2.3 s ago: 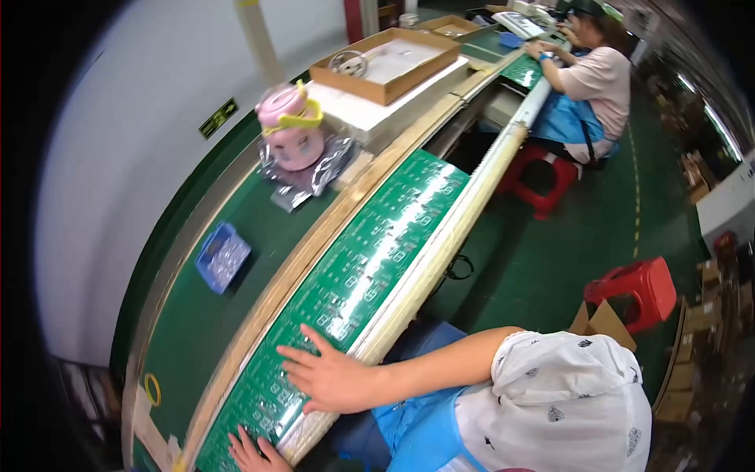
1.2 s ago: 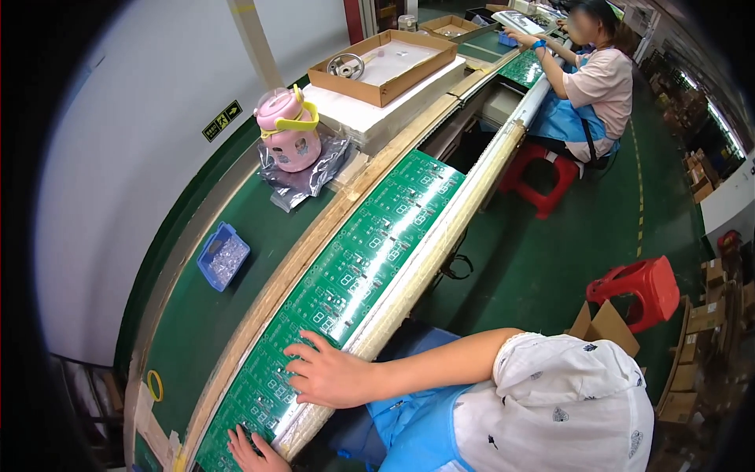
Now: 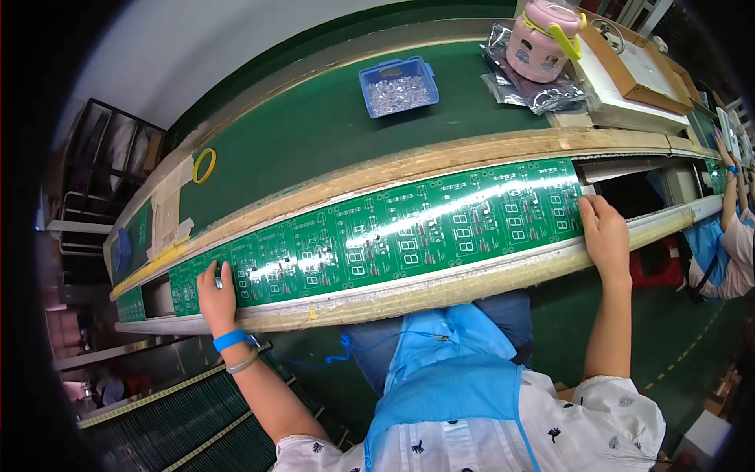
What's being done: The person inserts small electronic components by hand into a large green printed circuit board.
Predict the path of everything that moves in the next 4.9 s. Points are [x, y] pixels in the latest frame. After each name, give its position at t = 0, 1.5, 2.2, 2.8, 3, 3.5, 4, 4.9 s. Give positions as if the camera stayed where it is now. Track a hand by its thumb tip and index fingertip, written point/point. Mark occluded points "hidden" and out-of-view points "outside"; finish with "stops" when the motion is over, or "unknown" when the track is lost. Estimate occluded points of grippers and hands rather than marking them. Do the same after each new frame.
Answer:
small clear LED: hidden hidden [491, 75] [559, 154] [560, 153] [559, 162] [557, 167] [556, 169]
small clear LED: hidden hidden [464, 95] [543, 170] [544, 167] [540, 167] [544, 166] [552, 171]
left hand: [226, 263]/[214, 260] [422, 95]/[421, 88] [456, 97]/[453, 93] [539, 176]/[539, 169] [539, 170]/[536, 164] [537, 170]/[532, 165] [540, 167]/[535, 162] [542, 169]/[540, 170]
right hand: [582, 200]/[584, 201] [437, 92]/[440, 91] [497, 82]/[490, 74] [563, 154]/[554, 148] [564, 154]/[556, 148] [565, 166]/[558, 155] [564, 172]/[557, 157] [563, 172]/[553, 149]

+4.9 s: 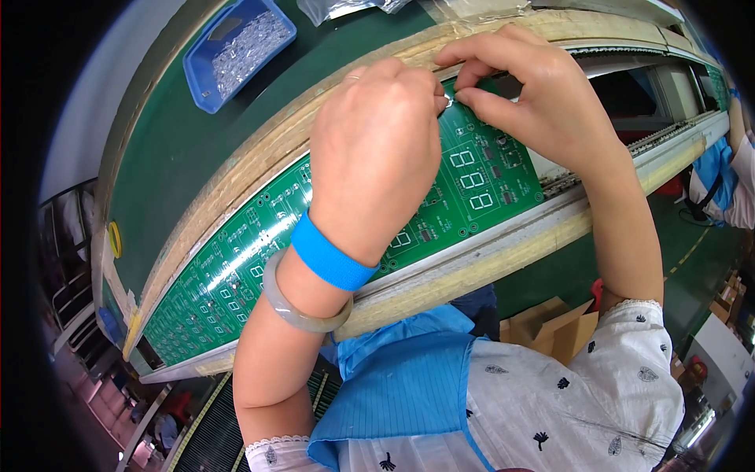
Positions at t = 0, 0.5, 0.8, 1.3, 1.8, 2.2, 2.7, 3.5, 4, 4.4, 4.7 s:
small clear LED: hidden hidden hidden hidden hidden hidden hidden hidden [308, 23] [393, 52] [415, 59]
small clear LED: hidden hidden hidden hidden hidden hidden hidden hidden [252, 59] [324, 93] [340, 93]
left hand: [427, 102]/[426, 104] [427, 98]/[421, 93] [420, 101]/[417, 97] [440, 98]/[428, 103] [383, 58]/[369, 50] [238, 69]/[239, 62] [215, 68]/[216, 70] [220, 47]/[228, 39] [243, 60]/[244, 55] [316, 104]/[330, 77] [328, 101]/[344, 77]
right hand: [474, 93]/[442, 60] [472, 93]/[443, 58] [470, 94]/[441, 60] [474, 94]/[444, 57] [473, 96]/[444, 63] [474, 93]/[457, 66] [470, 57]/[446, 36] [252, 22]/[256, 20] [317, 9]/[317, 13] [414, 44]/[398, 32] [434, 55]/[420, 41]

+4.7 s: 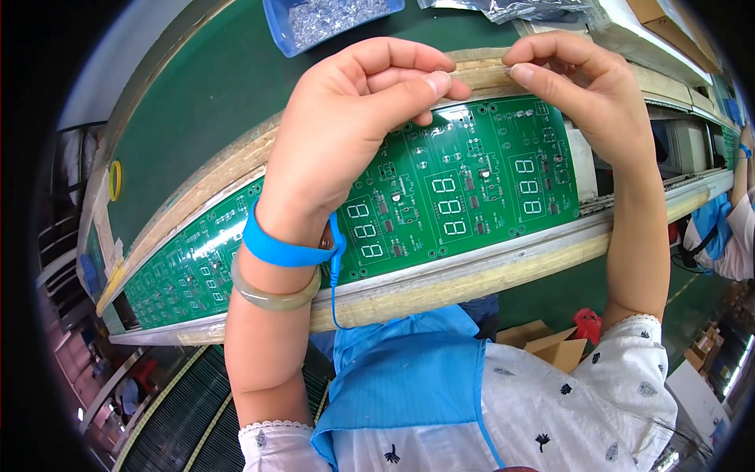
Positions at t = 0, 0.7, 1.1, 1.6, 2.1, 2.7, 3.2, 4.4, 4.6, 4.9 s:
small clear LED: [508, 70] [504, 97] [505, 100] [507, 107] [505, 107] [504, 110] [509, 115] stops
small clear LED: [451, 76] [434, 94] [442, 106] [463, 120] [480, 115] [484, 114] [500, 115] [507, 117] [498, 117] [498, 117]
left hand: [443, 79]/[452, 63] [418, 91]/[436, 73] [425, 106]/[433, 89] [450, 125]/[453, 113] [463, 120]/[460, 110] [461, 115]/[462, 104] [482, 110]/[486, 109] [492, 116]/[492, 104] [458, 45]/[458, 37] [291, 23]/[292, 11]
right hand: [524, 72]/[513, 55] [515, 99]/[515, 89] [515, 103]/[518, 93] [520, 108]/[522, 96] [520, 107]/[523, 94] [518, 108]/[524, 100] [524, 86]/[531, 77] [530, 71]/[533, 60] [497, 28]/[502, 20] outside

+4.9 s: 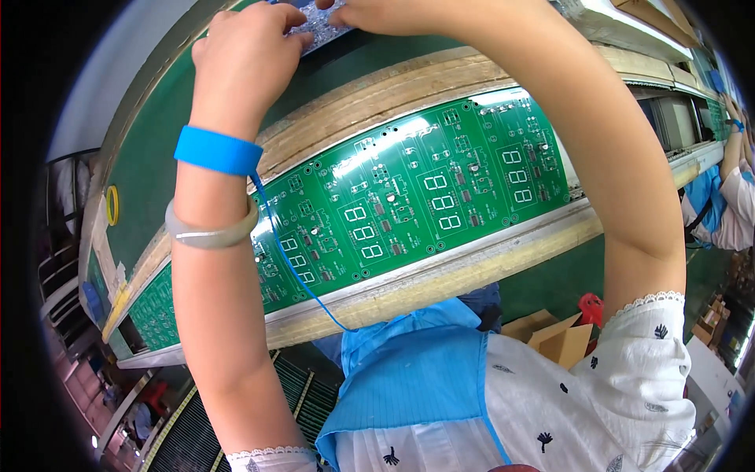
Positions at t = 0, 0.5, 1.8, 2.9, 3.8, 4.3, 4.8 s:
small clear LED: hidden hidden [448, 82] [441, 102] [431, 122] [435, 123] [439, 125]
small clear LED: hidden hidden [410, 99] [411, 123] [396, 122] [386, 130] [430, 122]
left hand: [285, 33]/[284, 21] [318, 22]/[324, 20] [403, 103]/[409, 91] [401, 131]/[402, 112] [394, 125]/[398, 111] [414, 115]/[426, 95] [417, 123]/[424, 105]
right hand: [353, 3]/[354, 0] [349, 4]/[351, 3] [466, 79]/[447, 58] [459, 100]/[451, 87] [453, 115]/[444, 105] unknown

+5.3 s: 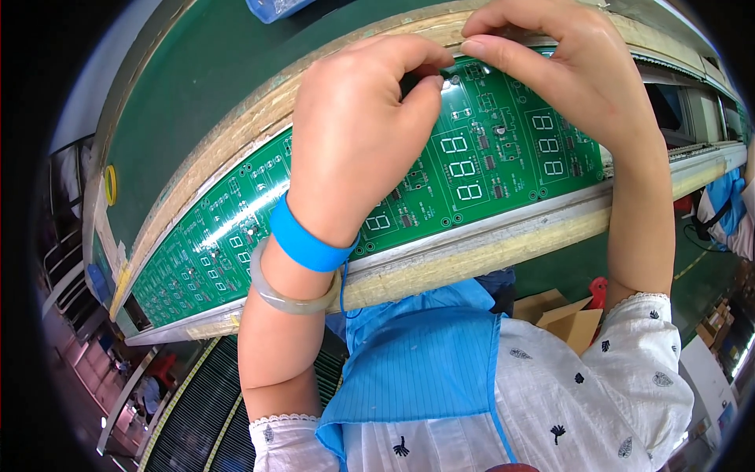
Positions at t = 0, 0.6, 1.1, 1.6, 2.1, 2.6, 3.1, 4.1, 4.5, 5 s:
small clear LED: hidden hidden hidden hidden [430, 27] [440, 36] [433, 74] [432, 86] stops
small clear LED: hidden hidden hidden hidden [379, 45] [376, 52] [376, 67] [387, 78] [414, 86] [420, 89]
left hand: [432, 80]/[437, 58] outside outside outside [367, 52]/[380, 32] [363, 63]/[374, 42] [364, 76]/[369, 54] [379, 80]/[379, 56] [402, 89]/[406, 73] [401, 89]/[415, 77]
right hand: [480, 49]/[487, 34] outside outside outside [444, 24]/[413, 12] [459, 39]/[442, 20] [460, 71]/[437, 60] [456, 82]/[414, 62] [449, 71]/[430, 26] [451, 63]/[444, 28]

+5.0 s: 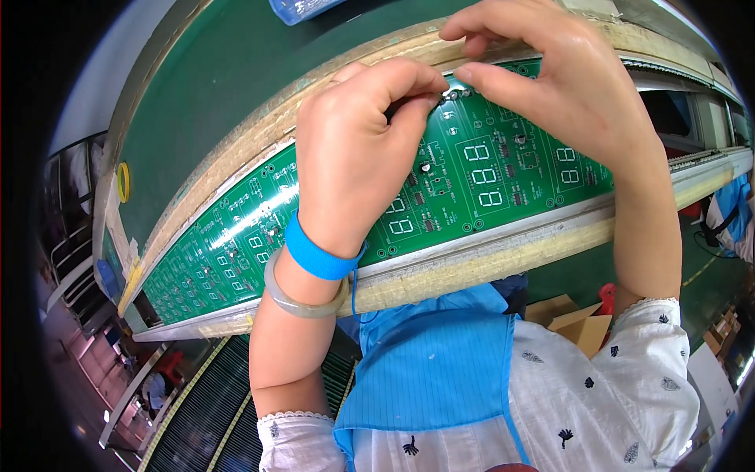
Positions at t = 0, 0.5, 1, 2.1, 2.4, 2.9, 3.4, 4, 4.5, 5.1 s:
small clear LED: hidden hidden hidden hidden hidden hidden hidden [291, 33] [370, 100] [366, 97]
small clear LED: hidden hidden hidden hidden hidden hidden hidden outside [388, 56] [400, 77]
left hand: [425, 97]/[439, 85] [420, 100]/[434, 88] [426, 103]/[440, 96] [310, 1]/outside outside outside outside [276, 44]/[283, 23] [358, 111]/[361, 88] [357, 110]/[357, 86]
right hand: [476, 74]/[468, 39] [472, 71]/[468, 36] [469, 72]/[467, 36] [424, 106]/[426, 107] [428, 114]/[428, 109] [433, 106]/[429, 102] outside outside [397, 58]/[383, 50] [421, 70]/[401, 63]

